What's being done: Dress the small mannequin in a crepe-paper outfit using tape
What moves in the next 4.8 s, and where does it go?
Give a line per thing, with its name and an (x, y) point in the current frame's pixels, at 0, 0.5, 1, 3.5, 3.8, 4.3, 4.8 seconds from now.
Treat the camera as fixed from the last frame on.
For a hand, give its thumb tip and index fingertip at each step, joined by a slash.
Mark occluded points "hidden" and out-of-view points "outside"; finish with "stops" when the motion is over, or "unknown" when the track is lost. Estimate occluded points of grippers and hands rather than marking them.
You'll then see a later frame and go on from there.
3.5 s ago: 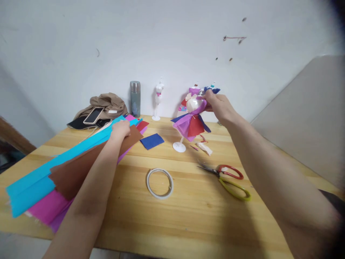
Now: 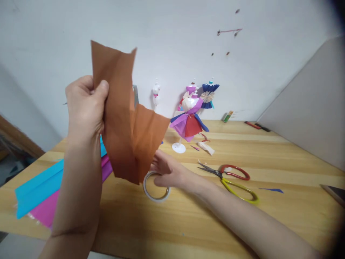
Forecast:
brown crepe paper sheet: hidden (125, 129) (124, 134) (144, 151) (137, 138) (133, 144) (124, 163)
left hand: (112, 81)/(110, 87) (91, 98)/(92, 91) (109, 94)/(109, 93) (134, 106)/(135, 109) (116, 96)/(119, 99) (96, 92)/(98, 100) unknown
right hand: (150, 183)/(136, 157) (148, 159)/(154, 165) (146, 168)/(150, 167) (155, 154)/(152, 149) (148, 165)/(149, 161) (154, 153)/(157, 155) (146, 172)/(147, 173)

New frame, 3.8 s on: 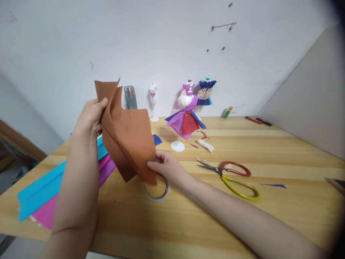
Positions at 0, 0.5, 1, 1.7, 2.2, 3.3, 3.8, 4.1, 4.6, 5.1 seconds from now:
brown crepe paper sheet: (128, 138) (124, 145) (121, 164) (103, 155) (91, 152) (91, 152) (107, 162) (108, 161) (111, 160) (114, 163)
turquoise crepe paper sheet: (49, 185) (49, 185) (49, 185) (49, 185) (49, 185) (54, 178) (55, 179) (57, 177) (61, 172) (60, 178)
small purple crepe paper piece: hidden hidden hidden hidden hidden hidden (115, 125) (122, 131) (138, 145) (138, 145)
left hand: (111, 98)/(114, 101) (90, 95)/(93, 103) unknown
right hand: (144, 165)/(146, 161) (150, 152)/(154, 154) (144, 172)/(145, 172) (146, 176)/(145, 180) (146, 177)/(146, 182) (146, 191)/(149, 197) stops

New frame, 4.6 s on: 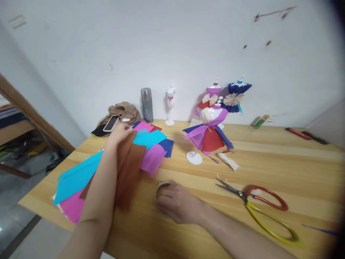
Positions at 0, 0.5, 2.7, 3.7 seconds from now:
brown crepe paper sheet: (127, 169) (129, 171) (143, 189) (143, 189)
turquoise crepe paper sheet: (84, 174) (83, 176) (120, 196) hidden
left hand: (133, 131)/(132, 133) (131, 138)/(128, 140) (131, 170)/(136, 167) unknown

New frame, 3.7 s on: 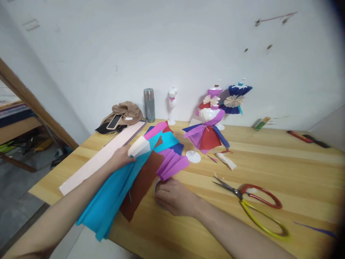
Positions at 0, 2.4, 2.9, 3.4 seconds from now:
small purple crepe paper piece: (172, 165) (130, 135) (162, 154) (169, 165)
cream crepe paper piece: hidden (122, 116) (148, 125) (125, 137)
long magenta crepe paper sheet: hidden (104, 153) (87, 168) (87, 168)
right hand: (156, 197)/(161, 205) (168, 166)/(165, 170) (179, 159)/(170, 153) (175, 157)/(172, 155)

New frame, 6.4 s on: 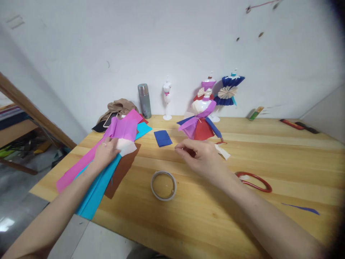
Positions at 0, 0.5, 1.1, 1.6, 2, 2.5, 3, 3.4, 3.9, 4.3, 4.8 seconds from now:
cream crepe paper piece: (121, 147) (117, 148) (191, 145) (184, 136) (184, 138) (187, 139) (187, 139) (184, 139) (181, 143) stops
right hand: (178, 148)/(180, 157) (177, 150)/(177, 158) (189, 139)/(191, 141) (198, 129)/(200, 133) (207, 124)/(208, 127) (217, 124)/(224, 130) (218, 122)/(226, 131) (215, 122)/(221, 127) (208, 127)/(216, 133) (204, 130)/(210, 135) (202, 130)/(213, 137)

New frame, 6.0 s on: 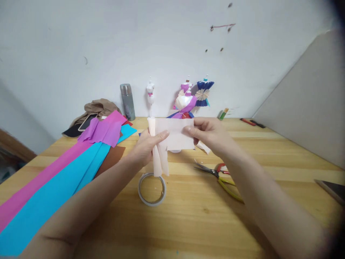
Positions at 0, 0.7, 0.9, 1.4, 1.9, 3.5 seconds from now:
cream crepe paper piece: (167, 139) (163, 140) (165, 138) (172, 142) (170, 145) (167, 149)
scissors with red and yellow handles: (220, 176) (220, 176) (220, 176) (220, 176) (224, 176) (199, 183)
left hand: (172, 131)/(170, 126) (150, 116)/(165, 129) (163, 122)/(163, 128) (175, 134)/(173, 130) (171, 130)/(168, 121) (172, 127)/(168, 123)
right hand: (181, 128)/(183, 133) (178, 132)/(189, 139) (181, 128)/(192, 134) (195, 120)/(204, 127) (230, 180)/(214, 170) (190, 182)/(182, 183)

